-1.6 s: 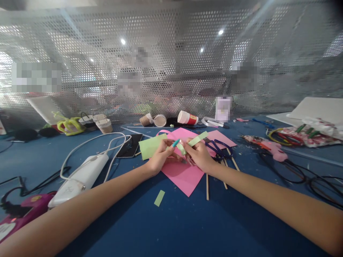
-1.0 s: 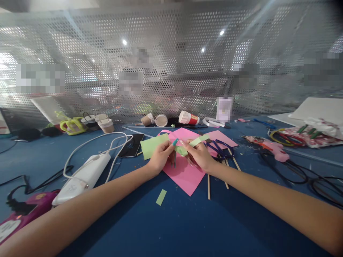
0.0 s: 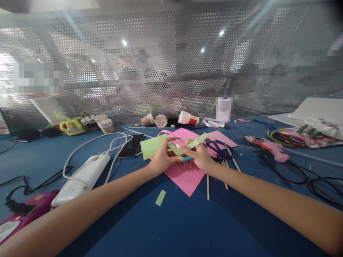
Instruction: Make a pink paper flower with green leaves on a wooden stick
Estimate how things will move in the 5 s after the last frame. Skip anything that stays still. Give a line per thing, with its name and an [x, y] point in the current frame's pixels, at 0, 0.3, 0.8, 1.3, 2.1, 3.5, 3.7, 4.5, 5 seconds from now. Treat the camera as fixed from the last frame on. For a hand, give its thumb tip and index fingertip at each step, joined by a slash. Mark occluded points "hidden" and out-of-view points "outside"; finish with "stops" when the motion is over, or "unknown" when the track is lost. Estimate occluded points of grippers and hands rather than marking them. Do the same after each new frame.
long light green paper strip: [192, 144] [193, 144] [192, 146] [193, 144] [192, 143] [196, 148] [196, 147] [194, 148] [190, 178]
left hand: [186, 158]/[177, 142] [185, 155]/[180, 145] [186, 161]/[181, 145] [184, 154]/[179, 140] [183, 150]/[177, 142] [175, 143]/[173, 142] [177, 145]/[174, 142] [171, 141]/[169, 140] [186, 157]/[183, 148]
right hand: [180, 147]/[187, 153] [181, 144]/[187, 152] [179, 148]/[185, 153] [181, 143]/[186, 151] [182, 142]/[190, 156] [180, 143]/[184, 156] [180, 142]/[184, 155] [177, 150]/[182, 161] [186, 140]/[192, 148]

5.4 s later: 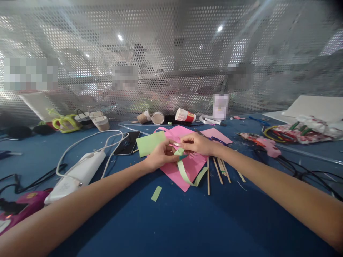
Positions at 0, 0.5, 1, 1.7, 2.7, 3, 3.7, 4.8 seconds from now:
long light green paper strip: [185, 176] [180, 173] [175, 173] [174, 176] [170, 174] [170, 173] [171, 171] [165, 174]
left hand: [183, 158]/[179, 147] [182, 153]/[179, 148] [182, 153]/[181, 151] [182, 159]/[175, 156] [182, 155]/[175, 142] [181, 154]/[175, 140] [179, 146]/[177, 140] [177, 143]/[176, 150]
right hand: [177, 146]/[186, 152] [178, 139]/[184, 147] [179, 140]/[188, 148] [173, 156]/[181, 153] [176, 150]/[179, 149] [175, 147]/[177, 147] [175, 147]/[172, 140] [176, 142]/[183, 149]

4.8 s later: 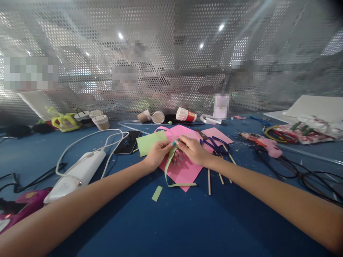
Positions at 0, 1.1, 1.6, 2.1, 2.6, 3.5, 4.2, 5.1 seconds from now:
long light green paper strip: [166, 173] [171, 174] [176, 173] [184, 171] [192, 169] [194, 166] [196, 164] [198, 159]
left hand: [178, 143]/[176, 150] [178, 144]/[176, 152] [182, 150]/[178, 149] [174, 143]/[170, 145] [174, 142]/[171, 143] [172, 141]/[170, 143] [174, 142]/[172, 142] [175, 144]/[170, 147]
right hand: [177, 141]/[184, 148] [179, 137]/[184, 149] [182, 135]/[186, 145] [168, 153]/[172, 151] [171, 153]/[176, 159] [174, 155]/[179, 159] [176, 155]/[179, 159] [176, 155]/[183, 161]

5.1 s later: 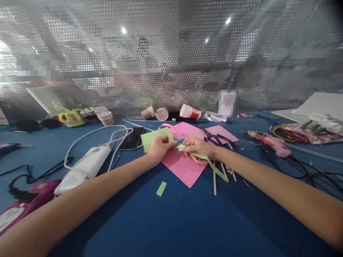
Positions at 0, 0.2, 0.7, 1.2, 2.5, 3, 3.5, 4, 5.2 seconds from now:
long light green paper strip: [203, 156] [201, 153] [201, 154] [201, 153] [201, 153] [201, 153] [197, 173] [198, 170] [198, 173]
left hand: [180, 141]/[175, 143] [181, 141]/[178, 144] [183, 147]/[179, 146] [182, 145]/[177, 147] [182, 145]/[177, 146] [182, 144]/[176, 146] [183, 160]/[182, 158] [188, 153]/[182, 153] [187, 151]/[181, 154]
right hand: [181, 151]/[188, 157] [185, 153]/[192, 157] [187, 153]/[193, 157] [189, 154]/[194, 157] [188, 153]/[193, 156] [187, 153]/[193, 156] [176, 147]/[184, 152] [180, 142]/[186, 149] [179, 143]/[187, 152]

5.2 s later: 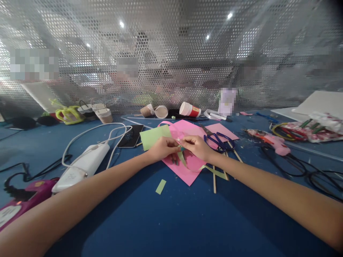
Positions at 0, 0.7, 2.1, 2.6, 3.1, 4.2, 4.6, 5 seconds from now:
long light green paper strip: [197, 171] [197, 172] [184, 185] [184, 184] [184, 181] [201, 158] stops
left hand: [187, 149]/[180, 152] [186, 157]/[185, 153] [186, 156]/[181, 153] [187, 154]/[181, 154] [186, 149]/[182, 153] [174, 134]/[177, 140] [176, 134]/[178, 140] [179, 141]/[178, 135]
right hand: [178, 141]/[186, 150] [178, 143]/[186, 149] [178, 143]/[189, 150] [178, 143]/[187, 150] [183, 134]/[188, 147] [180, 151]/[183, 150] stops

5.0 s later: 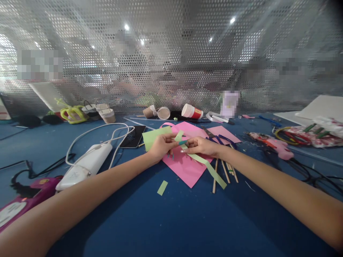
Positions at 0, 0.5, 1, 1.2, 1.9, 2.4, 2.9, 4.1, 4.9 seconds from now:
long light green paper strip: [203, 161] [198, 184] [177, 182] [173, 182] [174, 183] [174, 183] [174, 183] [174, 182] [173, 178]
left hand: [181, 143]/[180, 137] [189, 154]/[183, 154] [189, 155]/[181, 155] [186, 157]/[182, 153] [187, 155]/[185, 134] [186, 155]/[185, 135] [186, 155]/[186, 137] [186, 155]/[185, 137] [186, 152]/[184, 136]
right hand: [183, 153]/[183, 151] [182, 142]/[188, 147] [184, 139]/[190, 146] [182, 149]/[188, 148] [182, 152]/[188, 154] [181, 150]/[187, 152] [182, 149]/[186, 151] [181, 146]/[188, 149] [182, 147]/[182, 142]

